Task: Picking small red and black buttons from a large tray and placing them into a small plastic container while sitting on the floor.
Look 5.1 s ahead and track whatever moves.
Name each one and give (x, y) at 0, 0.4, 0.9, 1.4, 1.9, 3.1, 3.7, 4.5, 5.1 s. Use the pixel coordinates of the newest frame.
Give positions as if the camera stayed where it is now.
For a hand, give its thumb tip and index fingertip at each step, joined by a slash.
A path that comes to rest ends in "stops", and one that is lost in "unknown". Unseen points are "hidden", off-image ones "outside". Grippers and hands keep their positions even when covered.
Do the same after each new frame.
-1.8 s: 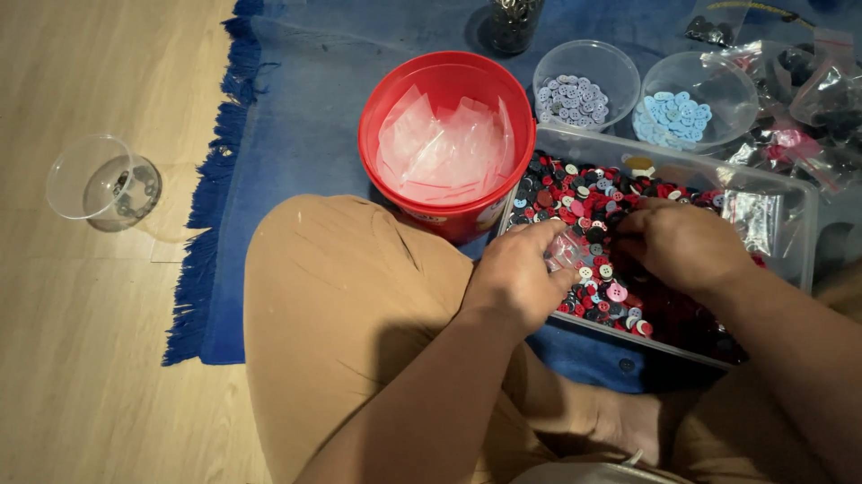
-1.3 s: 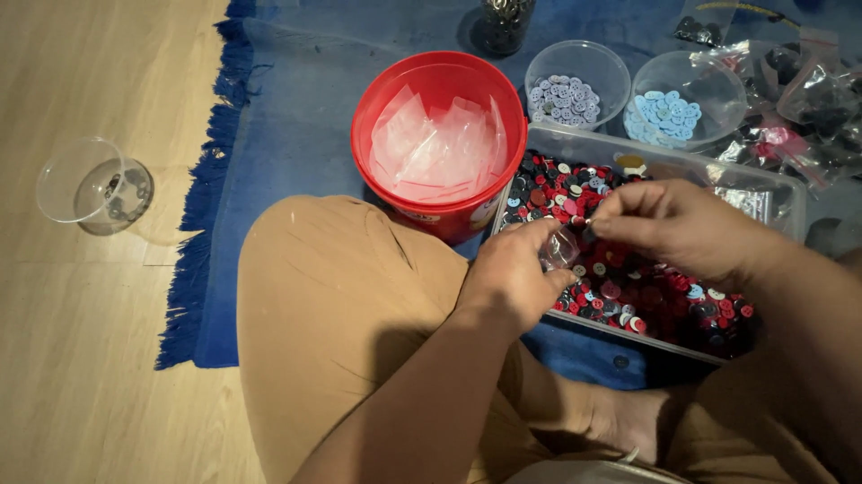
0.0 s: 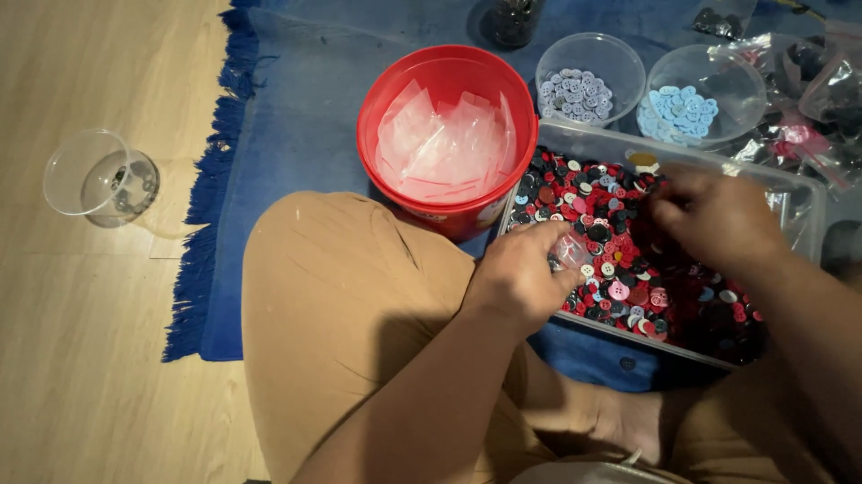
left hand: (571, 274)/(563, 229) (569, 274)/(562, 229) (567, 279)/(573, 246) (569, 277)/(564, 231) (568, 278)/(566, 231) (569, 277)/(564, 229) (566, 277)/(564, 232) (570, 290)/(572, 245) (576, 289)/(568, 275)
right hand: (669, 214)/(663, 197) (641, 228)/(644, 222) (577, 265)/(569, 271) (661, 267)/(657, 264) (663, 222)/(642, 225) (663, 272)/(658, 266) (661, 265)/(641, 269) (597, 264)/(585, 257) (570, 280)/(576, 265)

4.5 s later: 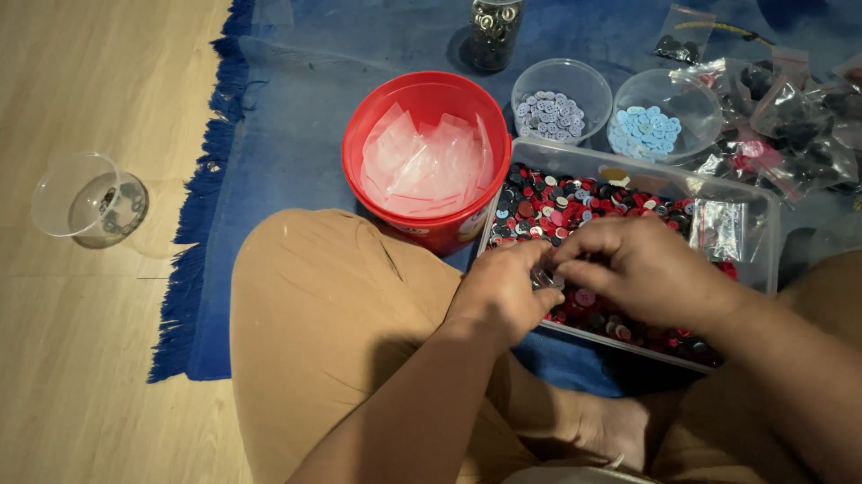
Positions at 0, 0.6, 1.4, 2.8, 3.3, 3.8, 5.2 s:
small clear zip bag: (545, 276) (544, 277) (543, 272) (538, 253) (544, 258) stops
left hand: (549, 299)/(549, 257) (553, 298)/(547, 285) (555, 292)/(553, 240) (548, 269)/(541, 243) stops
right hand: (572, 274)/(561, 268) (547, 290)/(553, 275) (562, 265)/(569, 261) (693, 253)/(659, 243) (583, 251)/(573, 241) (617, 228)/(604, 219) (638, 228)/(631, 213)

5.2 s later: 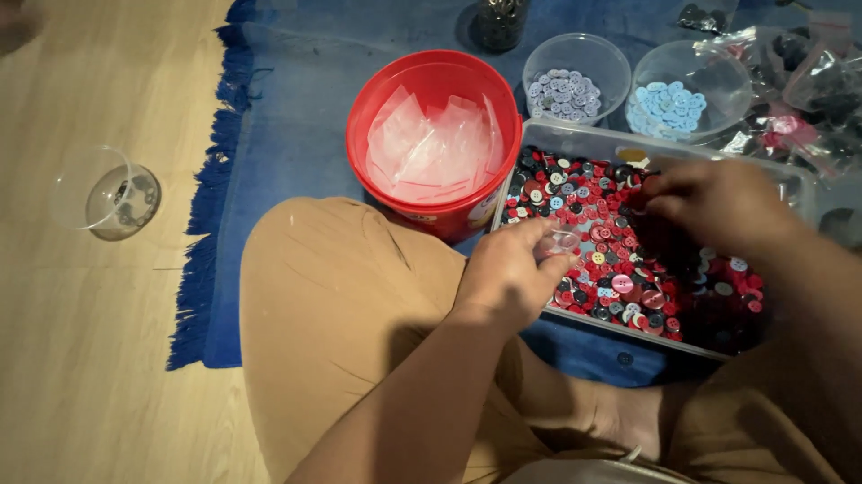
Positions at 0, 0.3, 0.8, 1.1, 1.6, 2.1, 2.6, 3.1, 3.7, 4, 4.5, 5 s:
black button: hidden hidden hidden hidden hidden hidden hidden hidden (681, 184) (682, 184) (569, 249) hidden
left hand: (564, 262)/(554, 229) (567, 265)/(552, 228) (570, 265)/(553, 230) (570, 265)/(552, 231) (572, 266)/(558, 226) (558, 273)/(564, 253) (569, 268)/(556, 234) (568, 272)/(555, 235) (571, 272)/(558, 239) (573, 272)/(557, 237) (565, 279)/(558, 247) (567, 282)/(559, 263)
right hand: (659, 211)/(652, 195) (653, 212)/(647, 205) (634, 234)/(623, 212) (623, 225)/(620, 224) (655, 210)/(643, 217) (582, 255)/(584, 260) (694, 243)/(674, 228) (644, 219)/(643, 222) (695, 174)/(690, 183) (695, 173)/(683, 180) (587, 258)/(587, 267) (574, 266)/(582, 266)

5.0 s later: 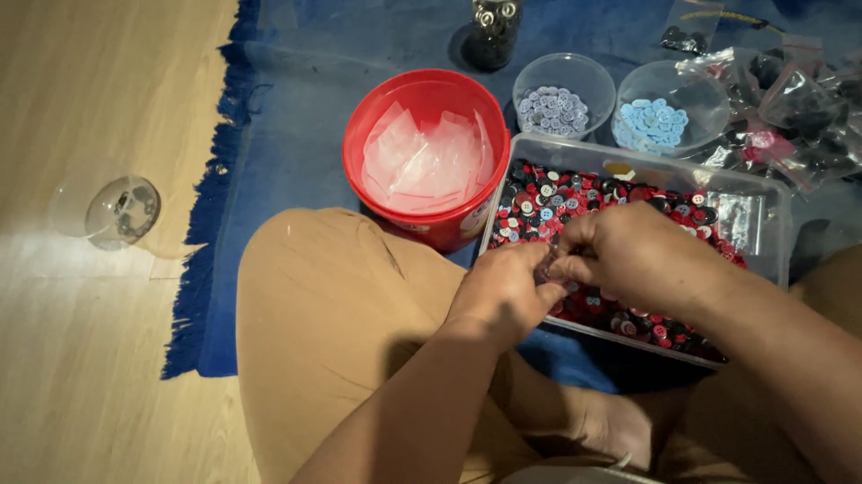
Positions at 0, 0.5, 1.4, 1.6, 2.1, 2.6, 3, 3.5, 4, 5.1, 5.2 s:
left hand: (554, 293)/(547, 274) (549, 294)/(550, 276) (556, 289)/(549, 255) stops
right hand: (560, 277)/(568, 278) (558, 271)/(565, 274) (651, 242)/(645, 224) (600, 274)/(582, 235) (616, 268)/(613, 258) (615, 266)/(611, 255) (627, 268)/(623, 259) (627, 243)/(639, 248) (707, 221)/(703, 213) (634, 252)/(625, 251) (637, 248)/(630, 246)

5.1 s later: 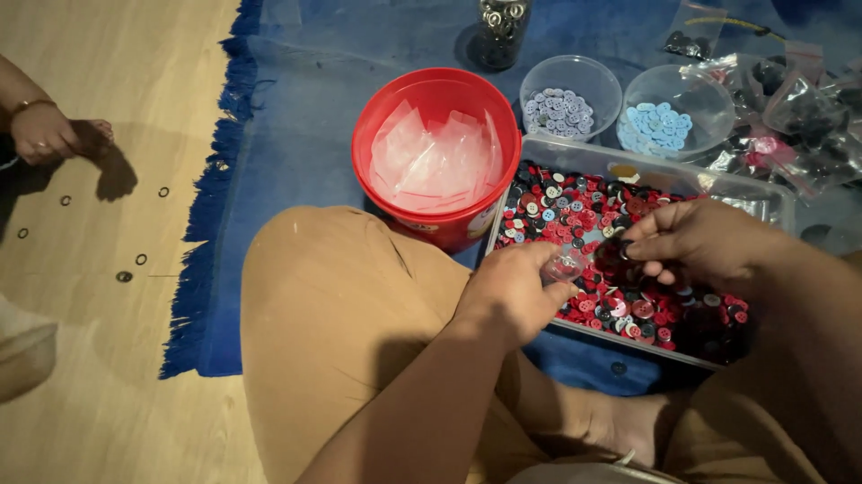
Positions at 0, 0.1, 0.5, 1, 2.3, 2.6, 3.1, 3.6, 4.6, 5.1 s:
black button: (624, 250) (630, 246) (574, 259) hidden hidden hidden hidden hidden hidden hidden
black button: hidden hidden hidden hidden hidden hidden (627, 247) (566, 269) hidden hidden
left hand: (565, 293)/(556, 254) (565, 293)/(556, 254) (568, 295)/(560, 266) (562, 270)/(551, 241) (560, 279)/(561, 254) (558, 272)/(551, 241) (560, 284)/(554, 250) (560, 297)/(557, 281) (561, 293)/(558, 269) (564, 288)/(558, 266)
right hand: (638, 251)/(629, 250) (642, 247)/(634, 245) (593, 265)/(577, 260) (601, 289)/(588, 286) (604, 242)/(595, 247) (621, 326)/(605, 308) (648, 246)/(637, 251) (582, 266)/(577, 277) (587, 252)/(576, 259) (583, 247)/(583, 247)

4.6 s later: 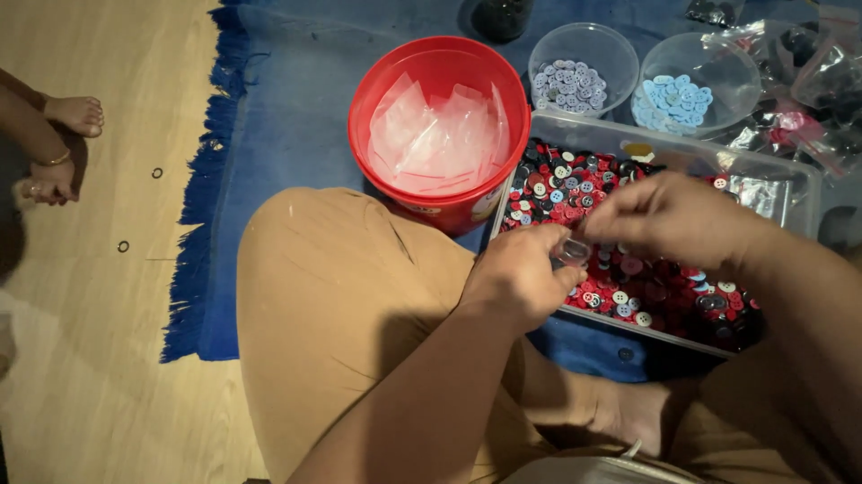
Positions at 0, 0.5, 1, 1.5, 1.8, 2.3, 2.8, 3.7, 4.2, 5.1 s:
small clear zip bag: (571, 253) (569, 248) (568, 249) (563, 246) (589, 250) (586, 252) (581, 251) (589, 244) (586, 250) (593, 267)
left hand: (571, 276)/(567, 251) (574, 271)/(568, 248) (573, 273)/(565, 244) (577, 267)/(567, 237) (574, 252)/(569, 247) (567, 252)/(566, 255) (568, 254)/(571, 254) (578, 279)/(571, 266) (581, 285)/(556, 286) (582, 287)/(571, 280)
right hand: (599, 233)/(587, 240) (593, 228)/(593, 229) (583, 239)/(584, 243) (585, 255)/(593, 262) (618, 252)/(606, 250) (613, 257)/(599, 245) (600, 254)/(600, 257) (614, 234)/(597, 235) (606, 271)/(581, 255) (612, 257)/(605, 260)

